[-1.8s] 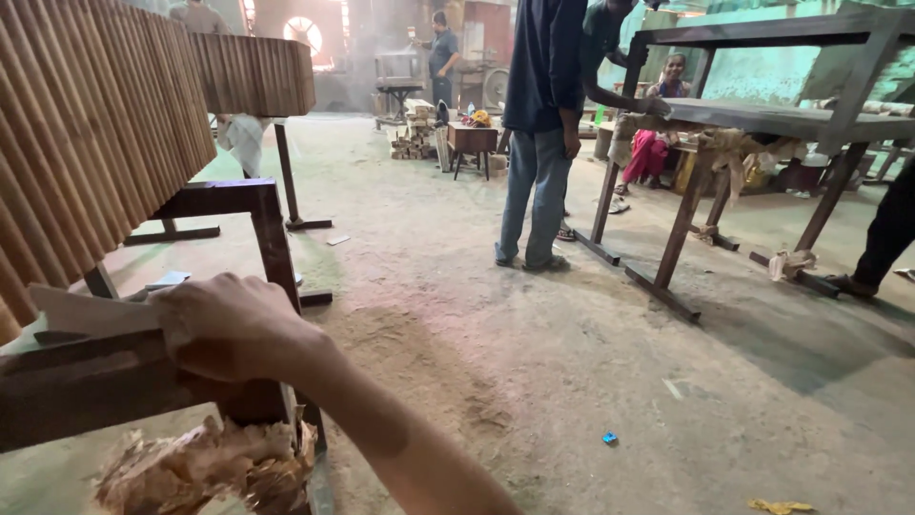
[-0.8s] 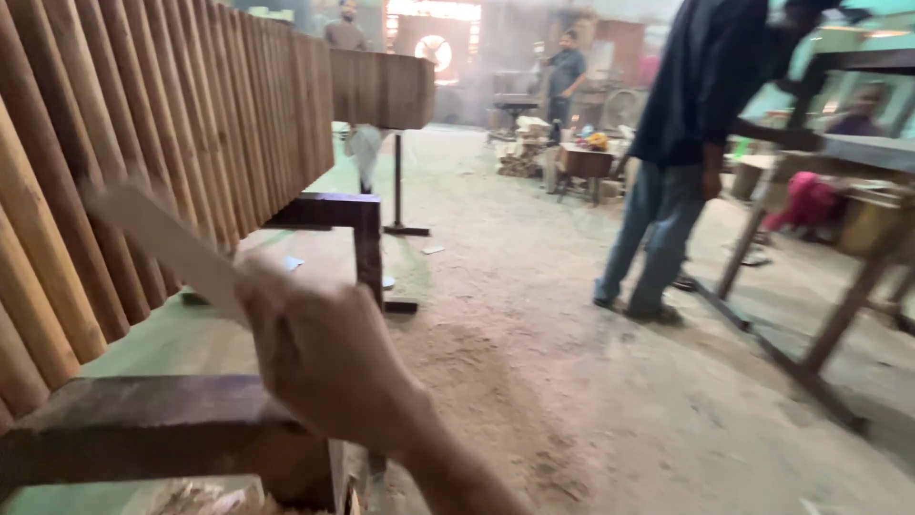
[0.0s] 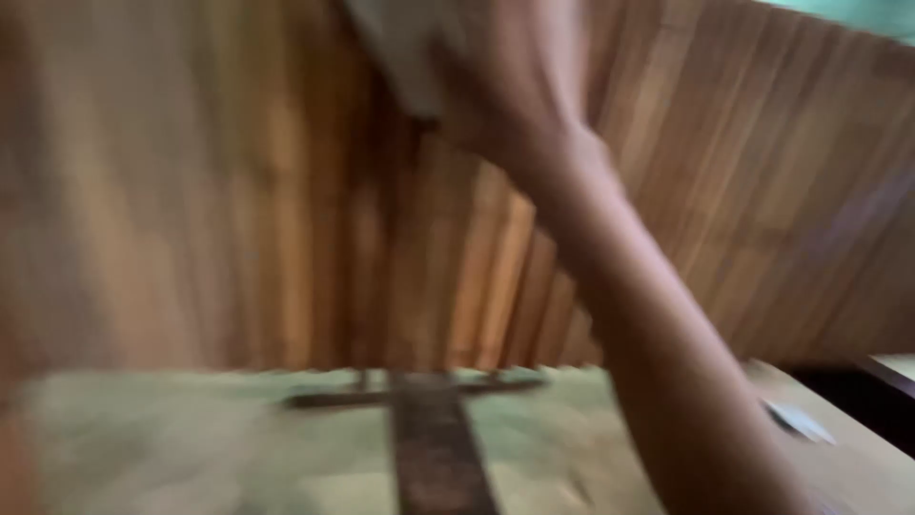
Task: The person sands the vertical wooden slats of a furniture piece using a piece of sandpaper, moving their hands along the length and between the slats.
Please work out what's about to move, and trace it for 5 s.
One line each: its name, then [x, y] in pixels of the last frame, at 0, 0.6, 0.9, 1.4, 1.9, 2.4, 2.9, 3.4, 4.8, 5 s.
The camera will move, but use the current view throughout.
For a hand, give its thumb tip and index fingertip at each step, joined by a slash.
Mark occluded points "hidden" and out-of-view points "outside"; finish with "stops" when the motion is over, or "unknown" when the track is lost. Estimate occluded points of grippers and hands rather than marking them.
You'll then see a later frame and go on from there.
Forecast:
folded sheet of sandpaper: [397, 50] [512, 60] [441, 15] [336, 184] [369, 126] [402, 64] outside [357, 19] [380, 302] [381, 259]
left hand: outside outside outside [330, 158]/[282, 72] [401, 106]/[355, 94] [401, 44]/outside outside [395, 36]/outside [379, 275]/[352, 243] [379, 250]/[364, 223]
right hand: [550, 35]/[542, 20] [601, 30]/[585, 21] [592, 27]/[584, 30] [628, 35]/[622, 57] [633, 30]/[621, 50] [628, 12]/[620, 43] [625, 25]/[615, 54] [612, 11]/[613, 42] [615, 24]/[610, 51] [616, 45]/[603, 62]

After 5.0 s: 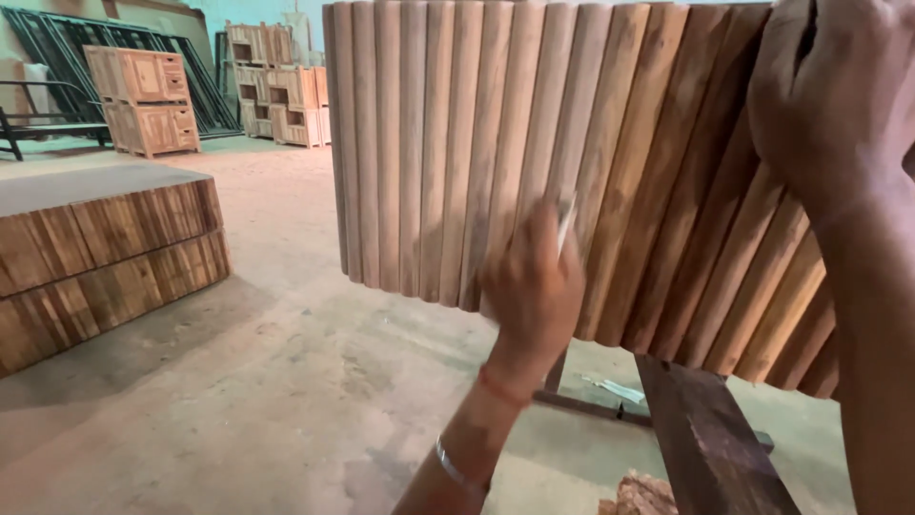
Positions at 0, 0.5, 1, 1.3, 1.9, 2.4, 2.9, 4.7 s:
folded sheet of sandpaper: [563, 229] [548, 285] [554, 285] [515, 368] [490, 353] [510, 343] [506, 330] [500, 332]
left hand: [562, 222]/[552, 199] [549, 276]/[549, 274] [555, 294]/[551, 302] [521, 353]/[520, 355] [518, 334]/[508, 330] [532, 317]/[519, 322] [527, 314]/[516, 312] [519, 320]/[510, 319]

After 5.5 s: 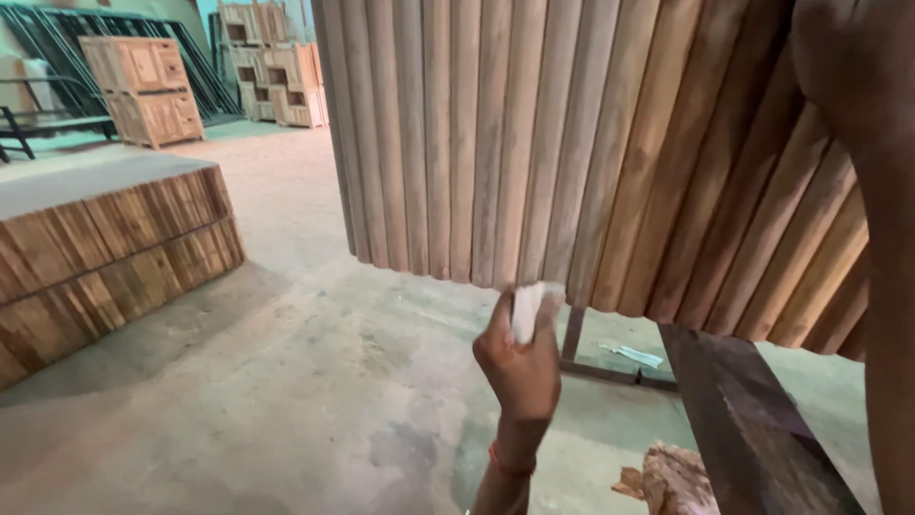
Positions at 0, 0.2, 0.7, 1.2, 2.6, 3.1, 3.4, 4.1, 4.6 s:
folded sheet of sandpaper: [530, 312] [533, 293] [581, 229] [607, 57] [577, 252] outside [612, 239] [640, 207] [547, 201]
left hand: [551, 292]/[541, 290] [555, 283]/[543, 283] [596, 216]/[577, 208] [605, 82]/[598, 64] [588, 220]/[583, 200] [677, 43]/outside [612, 290]/[601, 220] [648, 230]/[648, 156] [576, 227]/[624, 160]

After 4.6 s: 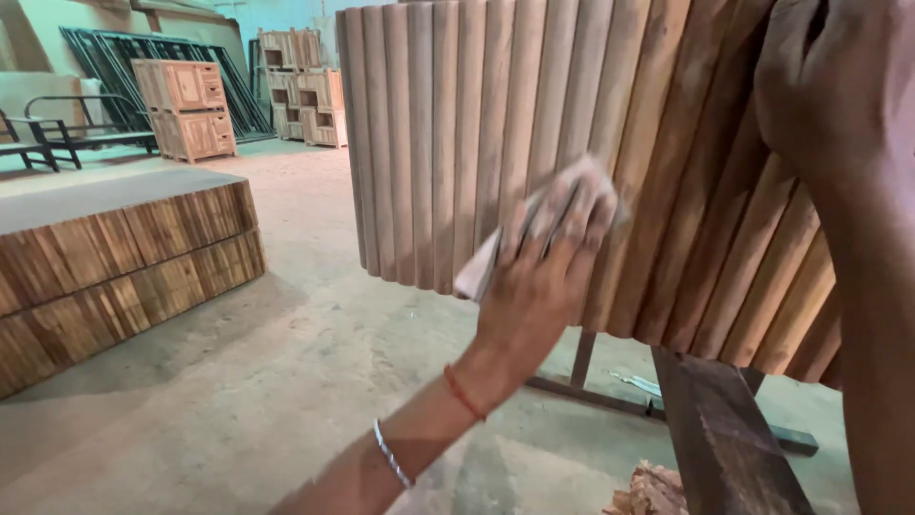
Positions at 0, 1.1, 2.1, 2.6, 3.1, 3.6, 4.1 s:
folded sheet of sandpaper: [540, 229] [577, 276] [575, 304] [579, 275] [566, 309] [573, 321] [579, 314]
left hand: [568, 255]/[612, 194] [588, 325]/[599, 259] [580, 308]/[555, 290] [590, 270]/[578, 260] [576, 302]/[562, 300] [585, 318]/[570, 311] [590, 308]/[572, 319]
right hand: [818, 20]/[804, 31] [819, 27]/[809, 39] [811, 35]/[803, 53] [830, 38]/[816, 53] [796, 49]/[798, 57] [822, 52]/[813, 78] [819, 48]/[808, 74]

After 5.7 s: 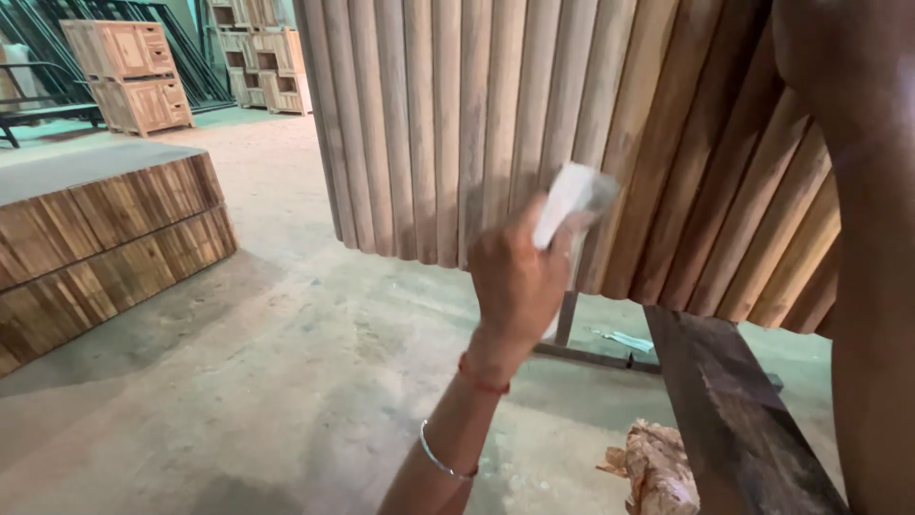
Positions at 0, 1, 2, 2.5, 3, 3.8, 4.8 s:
folded sheet of sandpaper: [570, 215] [552, 209] [554, 196] outside outside outside outside
left hand: [576, 222]/[558, 226] [556, 208]/[546, 228] [555, 203]/[548, 217] outside outside outside outside

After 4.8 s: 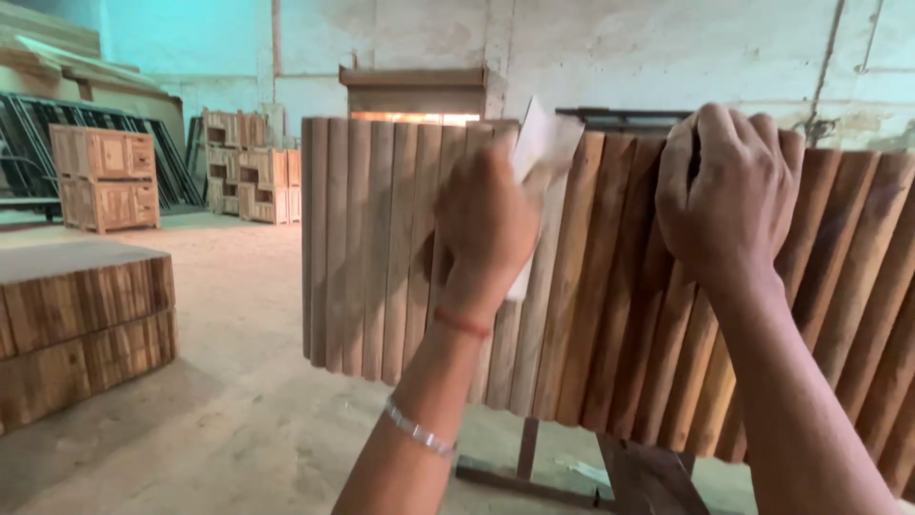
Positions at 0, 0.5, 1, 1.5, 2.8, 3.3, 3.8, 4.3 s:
folded sheet of sandpaper: [538, 172] [547, 159] [541, 226] [533, 292] [514, 320] [547, 343] [583, 405] [621, 254]
left hand: [563, 158]/[514, 139] [579, 144]/[527, 114] [552, 241]/[535, 220] [535, 292]/[523, 265] [530, 340]/[507, 342] [537, 412]/[523, 362] [573, 446]/[561, 393] [618, 318]/[594, 245]
right hand: [692, 135]/[695, 156] [694, 137]/[698, 160] [700, 136]/[701, 162] [698, 159]/[700, 178] [690, 163]/[692, 182] [692, 158]/[694, 174] [683, 155]/[690, 173] [732, 139]/[744, 166]

